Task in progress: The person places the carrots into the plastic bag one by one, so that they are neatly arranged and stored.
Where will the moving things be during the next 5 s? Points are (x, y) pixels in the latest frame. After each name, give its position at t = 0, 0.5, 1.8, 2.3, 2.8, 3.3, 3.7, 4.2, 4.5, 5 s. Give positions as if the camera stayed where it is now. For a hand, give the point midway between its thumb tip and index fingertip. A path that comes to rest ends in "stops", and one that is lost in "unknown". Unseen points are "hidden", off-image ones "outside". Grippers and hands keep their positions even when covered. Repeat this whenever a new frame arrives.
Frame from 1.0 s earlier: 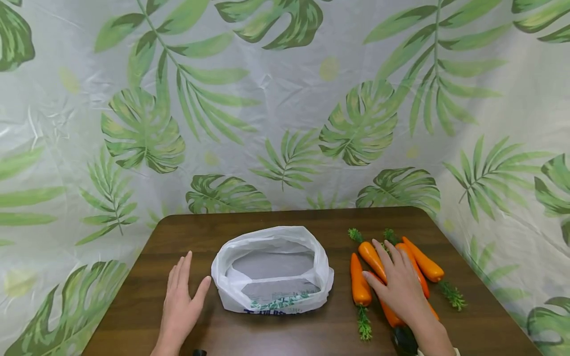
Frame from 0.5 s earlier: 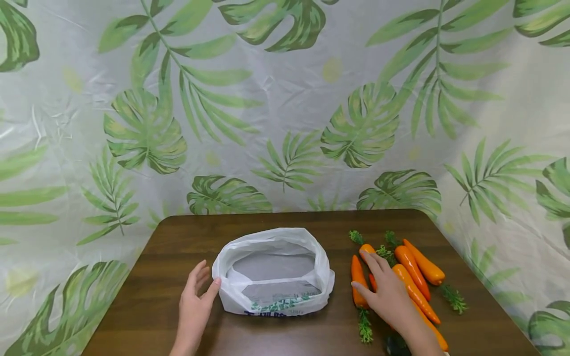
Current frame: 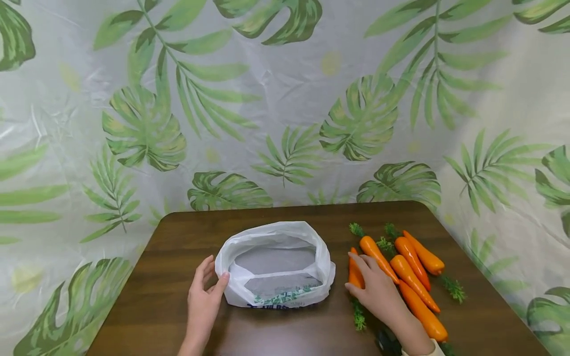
orange carrot with green top: (355, 274) (351, 273) (345, 263) (340, 249) (333, 235) (306, 228) (284, 235) (273, 257) (270, 271) (274, 287)
left hand: (225, 262) (229, 267) (231, 280) stops
right hand: (350, 267) (349, 269) (352, 261) (349, 251) (339, 241) (312, 236) (291, 242) (283, 262) (286, 273) (290, 283)

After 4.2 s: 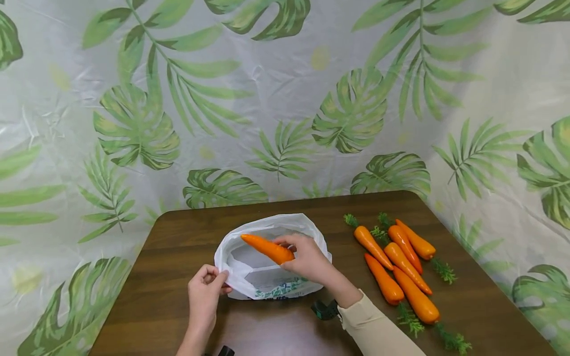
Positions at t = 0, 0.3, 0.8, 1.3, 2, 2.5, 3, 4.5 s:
orange carrot with green top: (271, 249) (268, 263) (273, 278) (276, 282) stops
right hand: (281, 254) (283, 265) (288, 274) (292, 277) (289, 270) (292, 258) (311, 251) (379, 272)

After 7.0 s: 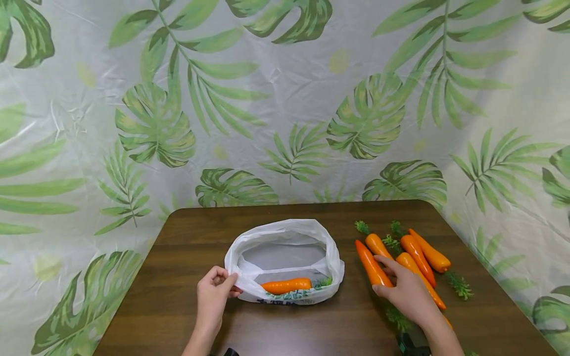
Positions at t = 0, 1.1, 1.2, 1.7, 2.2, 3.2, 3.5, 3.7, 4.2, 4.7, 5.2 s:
orange carrot with green top: (374, 269) (352, 239) (349, 237) (329, 226) (305, 222) (276, 252) (273, 262) (273, 266) (280, 272) (280, 272) (284, 272)
right hand: (375, 269) (355, 241) (351, 239) (333, 229) (311, 225) (287, 254) (286, 261) (287, 263) (293, 266) (295, 267) (293, 259)

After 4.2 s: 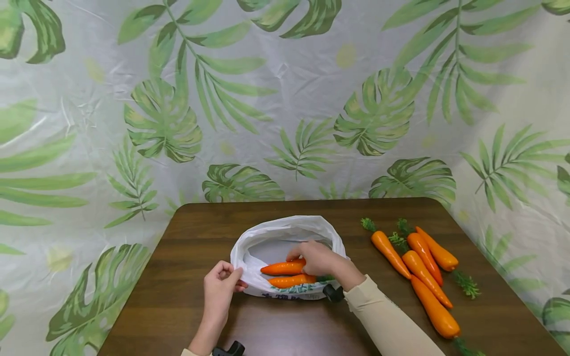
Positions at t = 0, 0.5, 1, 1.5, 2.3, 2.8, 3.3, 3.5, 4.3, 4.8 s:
right hand: (299, 263) (301, 263) (299, 255) (304, 249) (336, 247) (357, 250) (376, 258) (384, 260) (423, 285) (428, 300)

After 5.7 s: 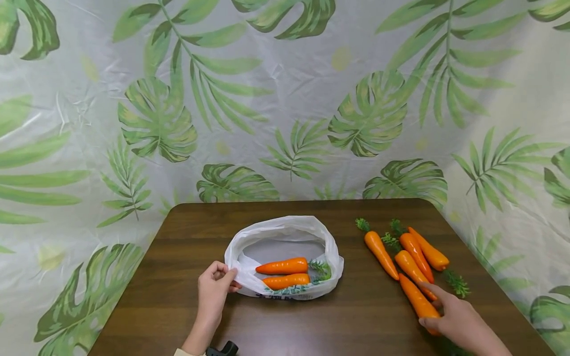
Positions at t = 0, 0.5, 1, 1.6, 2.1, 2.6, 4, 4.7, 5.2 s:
orange carrot with green top: (420, 304) (421, 290) (408, 271) (383, 249) (365, 239) (349, 230) (307, 215) (283, 232) (280, 246)
right hand: (419, 298) (420, 287) (407, 272) (386, 251) (370, 242) (355, 234) (314, 220) (294, 233) (292, 244)

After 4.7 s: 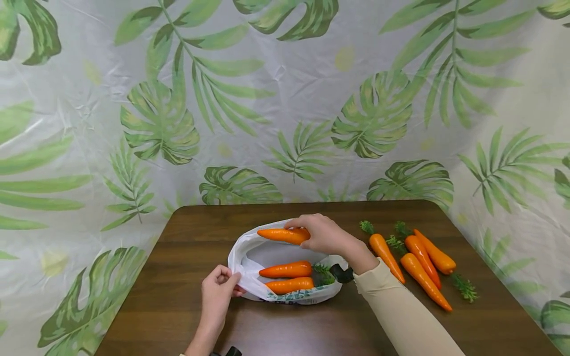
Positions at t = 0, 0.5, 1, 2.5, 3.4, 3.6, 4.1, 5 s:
orange carrot with green top: (286, 235) (283, 249) (273, 253) (288, 258) stops
right hand: (297, 236) (295, 247) (285, 251) (294, 245) (332, 229) (348, 227) (396, 234) (436, 248)

